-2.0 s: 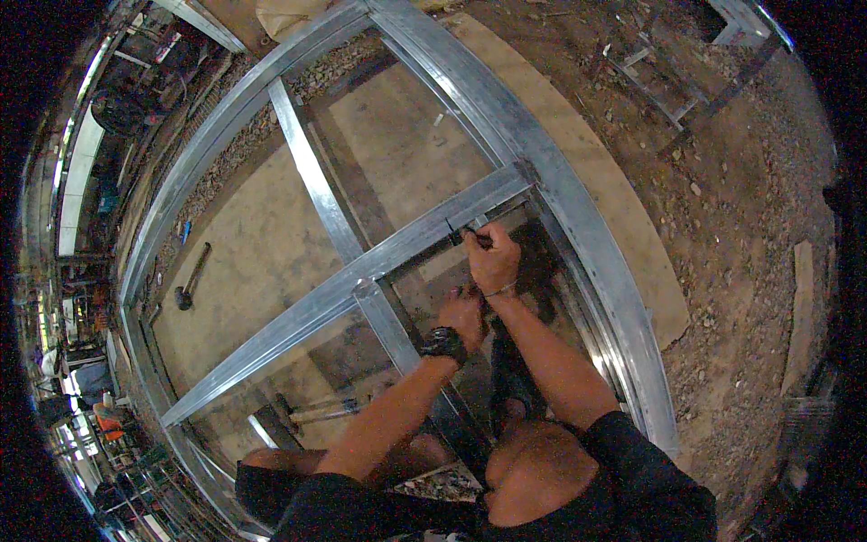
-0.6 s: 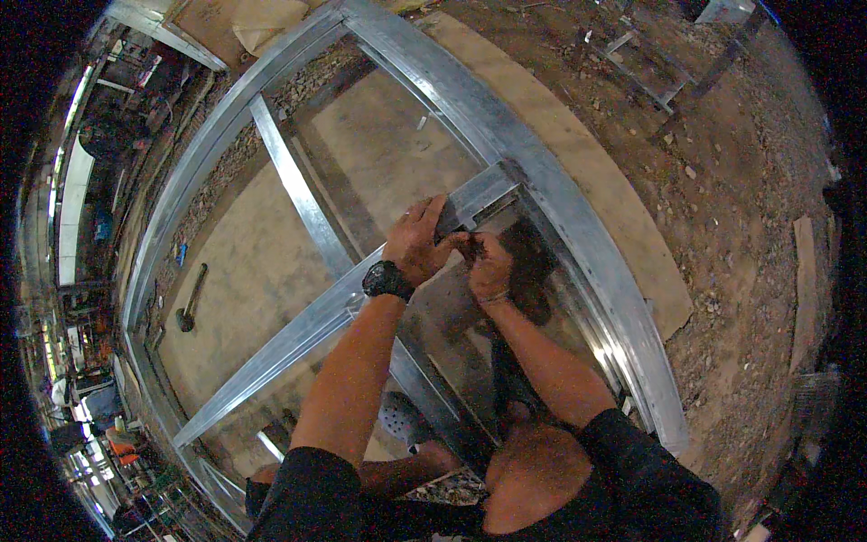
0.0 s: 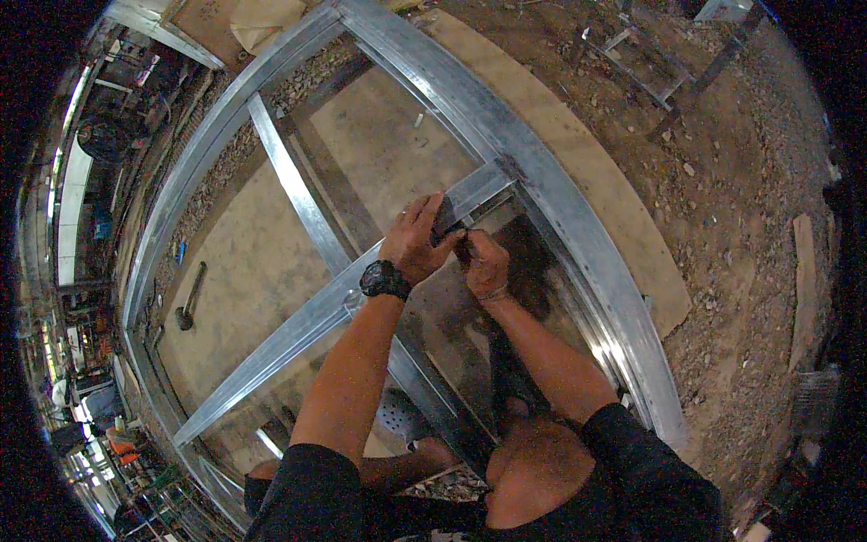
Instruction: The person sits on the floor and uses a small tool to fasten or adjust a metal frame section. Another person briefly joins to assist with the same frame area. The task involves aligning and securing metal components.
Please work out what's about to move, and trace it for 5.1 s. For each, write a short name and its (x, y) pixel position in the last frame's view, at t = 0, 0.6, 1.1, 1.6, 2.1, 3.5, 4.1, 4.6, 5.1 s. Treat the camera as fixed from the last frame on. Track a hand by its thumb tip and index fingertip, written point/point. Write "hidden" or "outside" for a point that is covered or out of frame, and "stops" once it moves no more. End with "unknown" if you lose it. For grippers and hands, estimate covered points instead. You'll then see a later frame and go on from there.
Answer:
small metal plate: hidden hidden hidden hidden hidden hidden (512, 234) (508, 214) (514, 209)
right hand: (464, 242)/(465, 240) (471, 245)/(464, 240) (485, 262)/(488, 251) (448, 245)/(457, 239) (449, 244)/(458, 239) (511, 312)/(517, 293) (503, 234)/(513, 225) (497, 221)/(501, 212) (500, 213)/(502, 211)

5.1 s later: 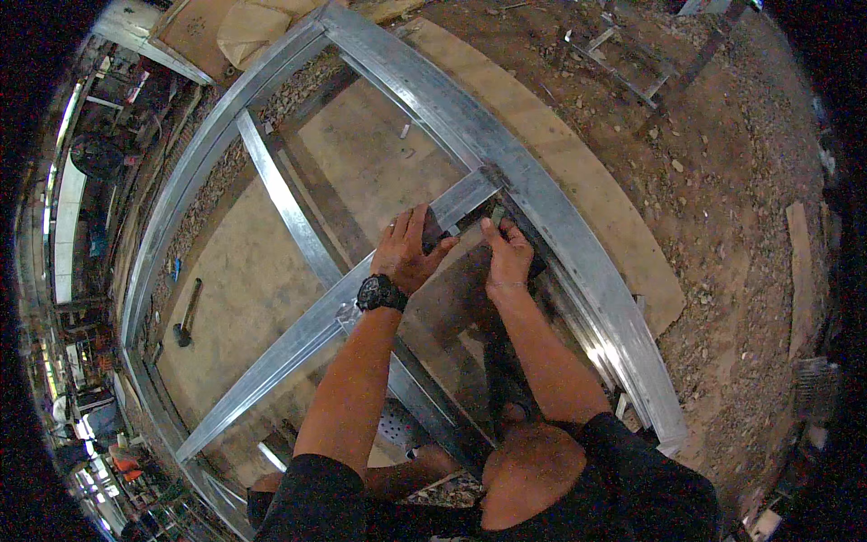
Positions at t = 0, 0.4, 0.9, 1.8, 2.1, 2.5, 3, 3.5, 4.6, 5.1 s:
black laser distance meter: (428, 231) (428, 232) (429, 230) (427, 231) (429, 230) (432, 229) (432, 229) (441, 225) (425, 243) (449, 287)
small metal plate: (497, 215) (486, 209) (483, 207) (491, 200) (491, 201) (495, 200) (493, 201) (493, 200) (494, 206) (478, 212)
right hand: (484, 221)/(486, 218) (477, 220)/(481, 222) (472, 223)/(482, 219) (484, 213)/(493, 211) (485, 213)/(493, 211) (487, 212)/(494, 210) (483, 214)/(492, 211) (485, 213)/(493, 212) (483, 216)/(491, 218) (462, 308)/(461, 289)

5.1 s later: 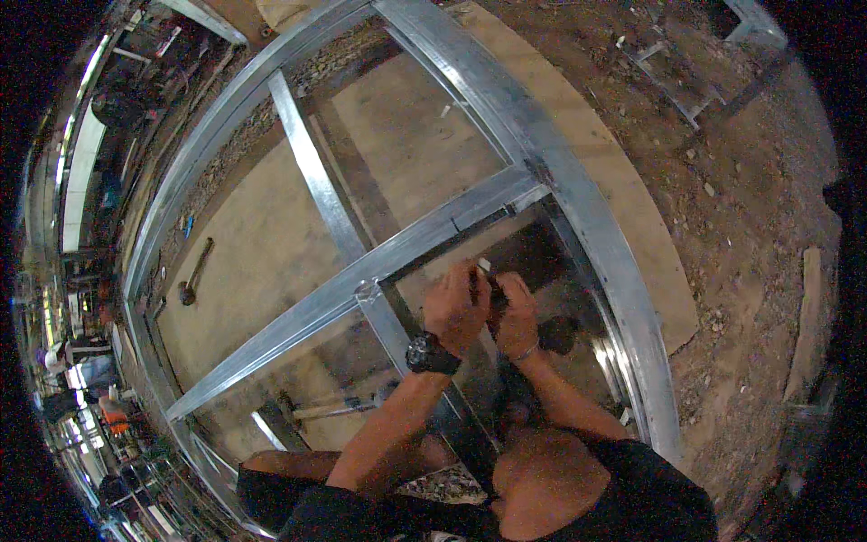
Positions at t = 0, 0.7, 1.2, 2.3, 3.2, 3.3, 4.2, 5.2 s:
black laser distance meter: (478, 278) (406, 260) (409, 258) (446, 231) (443, 232) (444, 233) (437, 229) (437, 229)
small metal plate: (519, 205) (491, 221) (496, 219) stops
left hand: (482, 274)/(475, 267) (422, 274)/(396, 243) (418, 276)/(398, 246) (462, 246)/(433, 196) (458, 243)/(430, 202) (459, 242)/(429, 201) stops
right hand: (486, 300)/(488, 280) (477, 232)/(488, 234) (485, 230)/(495, 228) (483, 231)/(492, 231) (480, 230)/(490, 229) (480, 229)/(490, 227) (519, 275)/(519, 274) (490, 352)/(484, 344)

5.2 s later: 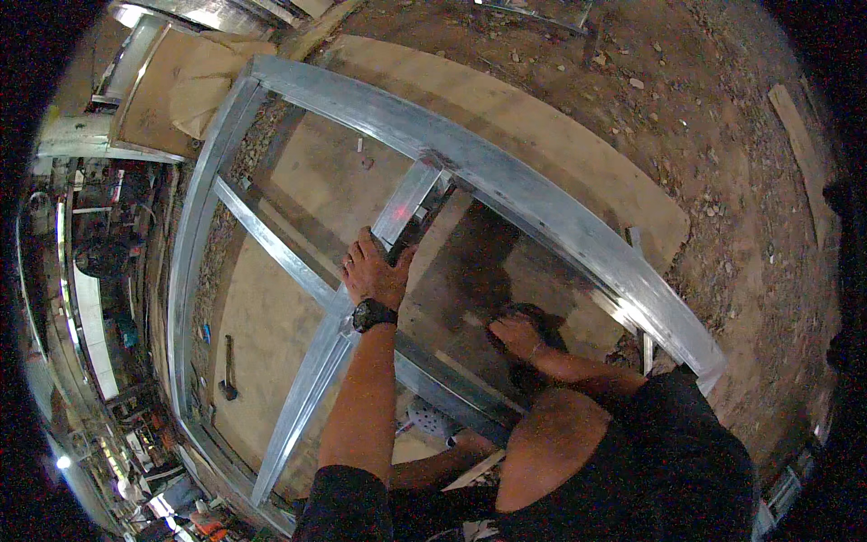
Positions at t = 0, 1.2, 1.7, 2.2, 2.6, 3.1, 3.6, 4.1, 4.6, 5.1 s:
black laser distance meter: (387, 249) (391, 247) (391, 248) (390, 248) (387, 249) (390, 251) (393, 248) (397, 248) (373, 283) (372, 285)
small metal plate: (420, 214) (420, 214) (420, 214) (420, 214) (420, 214) (420, 214) (420, 214) (424, 216) (398, 254) (399, 255)
left hand: (413, 250)/(365, 230) (416, 250)/(367, 230) (414, 250)/(368, 230) (414, 250)/(367, 230) (414, 251)/(367, 231) (414, 251)/(368, 230) (416, 251)/(371, 232) (414, 251)/(372, 229) (395, 287)/(352, 266) (395, 286)/(355, 266)
right hand: (498, 335)/(490, 329) (503, 334)/(495, 328) (504, 335)/(494, 325) (504, 334)/(494, 327) (502, 333)/(492, 327) (503, 334)/(494, 327) (494, 320)/(494, 307) (430, 225)/(438, 226) (405, 262)/(413, 263) (405, 264)/(414, 264)

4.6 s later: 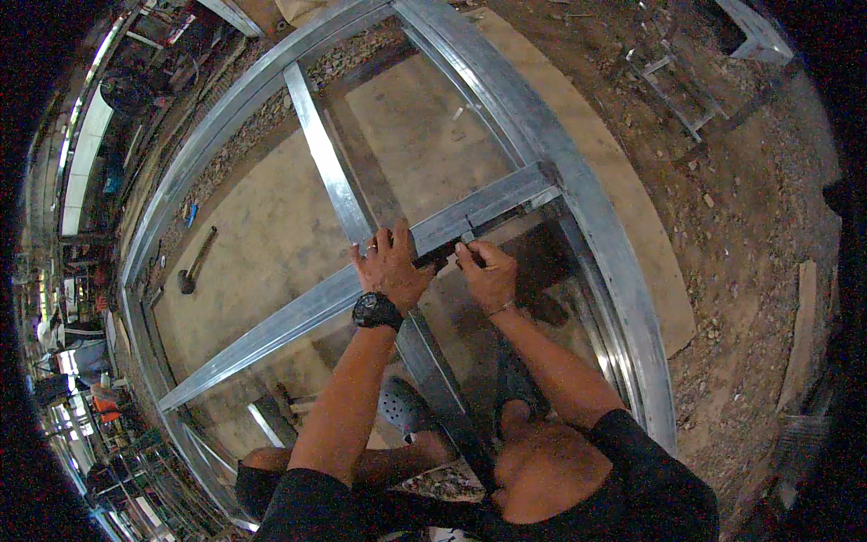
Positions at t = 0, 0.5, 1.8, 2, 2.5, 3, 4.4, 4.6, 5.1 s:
black laser distance meter: (415, 252) (412, 253) (418, 256) (417, 254) (418, 256) (395, 268) stops
small metal plate: (467, 238) (465, 239) (469, 239) (468, 240) (470, 238) (430, 263) (492, 248) (482, 234) (471, 238)
left hand: (434, 266)/(402, 225) (434, 265)/(404, 226) (437, 264)/(403, 229) (437, 264)/(403, 228) (438, 265)/(403, 225) (411, 276)/(378, 239) (403, 284)/(378, 244) stops
right hand: (460, 248)/(464, 252) (457, 250)/(463, 253) (459, 251)/(465, 252) (455, 256)/(464, 255) (453, 256)/(462, 253) (416, 276)/(430, 279) (489, 260)/(494, 257) (473, 247)/(476, 250) (456, 253)/(466, 253)

